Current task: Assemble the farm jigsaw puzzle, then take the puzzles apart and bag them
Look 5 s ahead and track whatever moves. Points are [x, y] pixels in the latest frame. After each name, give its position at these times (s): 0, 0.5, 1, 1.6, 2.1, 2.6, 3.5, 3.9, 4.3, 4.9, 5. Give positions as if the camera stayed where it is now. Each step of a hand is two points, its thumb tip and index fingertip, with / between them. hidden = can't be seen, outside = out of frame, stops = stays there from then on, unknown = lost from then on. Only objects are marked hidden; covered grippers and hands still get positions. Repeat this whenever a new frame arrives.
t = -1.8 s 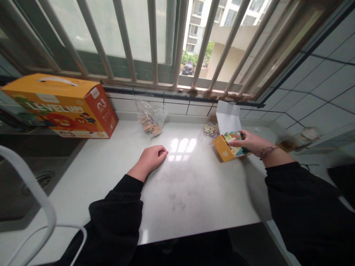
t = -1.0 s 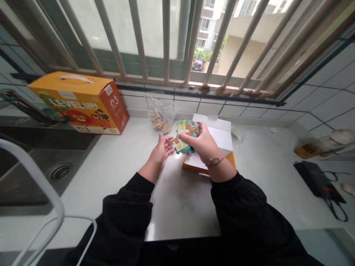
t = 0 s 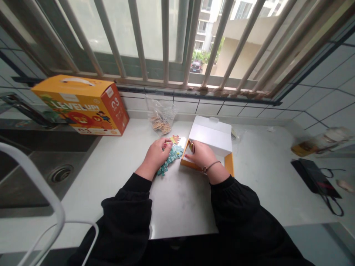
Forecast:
small orange box with white lid: [211, 148] [211, 148] [231, 147] [269, 144] stops
pile of jigsaw pieces: [171, 155] [171, 156] [170, 156] [182, 156] [185, 165] [186, 164] [206, 159] [217, 179] [217, 177] [213, 178] [213, 178]
mint green jigsaw piece: hidden hidden hidden hidden hidden hidden hidden hidden hidden [213, 155] [221, 154]
red and purple jigsaw piece: hidden hidden hidden hidden hidden hidden [186, 182] [184, 182] [182, 183] [179, 183] [179, 183]
brown and yellow jigsaw piece: [191, 146] [175, 146] [198, 165] stops
left hand: [172, 144]/[172, 143] [170, 147]/[174, 144] [173, 147]/[176, 146] [195, 159]/[191, 149] [178, 151]/[179, 147] [179, 183]/[182, 157] [184, 173]/[181, 161] [192, 196]/[197, 188] [188, 194]/[191, 184] [181, 187]/[184, 181] [180, 187]/[183, 181]
right hand: [188, 154]/[190, 149] [184, 144]/[186, 140] [225, 163]/[223, 163] [258, 152]/[252, 147] [201, 147]/[198, 144] [188, 164]/[191, 152] [201, 164]/[204, 153] [209, 188]/[216, 168] [217, 174]/[215, 162] [219, 155]/[217, 157] [228, 153]/[225, 155]

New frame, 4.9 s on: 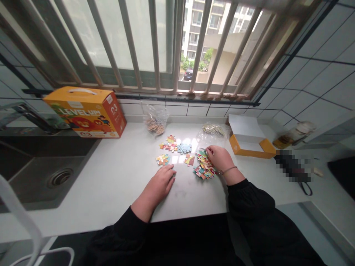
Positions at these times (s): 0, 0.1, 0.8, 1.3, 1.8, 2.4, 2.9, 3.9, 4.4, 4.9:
mint green jigsaw piece: [203, 151] [209, 150] [218, 155] [224, 159] stops
pink and red jigsaw piece: hidden hidden hidden hidden [160, 145] [161, 156] [160, 161] [156, 163] stops
left hand: [174, 179]/[177, 174] [173, 179]/[176, 174] [170, 177]/[172, 175] [167, 166]/[168, 160] [167, 149]/[165, 148] [166, 159]/[166, 161] [163, 158]/[165, 156] [158, 151]/[156, 152] [159, 151]/[156, 156] [160, 151]/[155, 152]
right hand: [207, 150]/[206, 152] [215, 148]/[213, 150] [212, 162]/[211, 161] [182, 154]/[184, 146] [187, 141]/[188, 143] [189, 137]/[187, 142] [196, 141]/[197, 140] [181, 151]/[183, 148] [188, 143]/[188, 148] [182, 150]/[185, 153]

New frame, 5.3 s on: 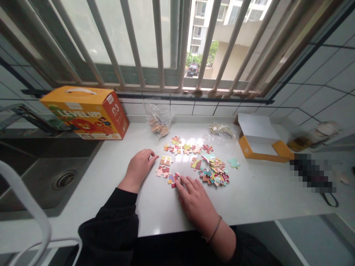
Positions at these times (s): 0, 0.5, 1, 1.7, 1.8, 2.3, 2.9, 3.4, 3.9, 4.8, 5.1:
pile of jigsaw pieces: [215, 171] [210, 175] [202, 182] [221, 182] [226, 181] [246, 179] [249, 183] stops
left hand: [156, 156]/[154, 159] [172, 175]/[173, 168] [200, 184]/[198, 167] [203, 195]/[206, 180] [206, 199]/[210, 183] [201, 187]/[199, 174] [194, 182]/[196, 175] [189, 195]/[192, 186] [178, 193]/[180, 173] [174, 162]/[171, 152] [167, 159]/[161, 151]
right hand: [182, 195]/[175, 182] [209, 168]/[210, 157] [201, 184]/[200, 167] [218, 179]/[223, 165] [222, 180]/[225, 166] [234, 181]/[239, 170] [228, 180]/[228, 181] [201, 194]/[193, 186] [185, 182]/[188, 165] [194, 167]/[198, 153] [182, 163]/[187, 149]

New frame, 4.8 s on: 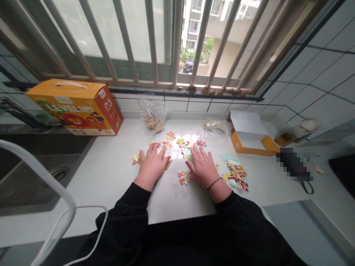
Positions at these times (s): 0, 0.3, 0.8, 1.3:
left hand: [168, 157]/[165, 147] [161, 155]/[155, 147] [170, 158]/[172, 148] [168, 156]/[166, 145]
right hand: [187, 162]/[191, 148] [175, 158]/[181, 145] [173, 159]/[178, 146] [187, 153]/[196, 144]

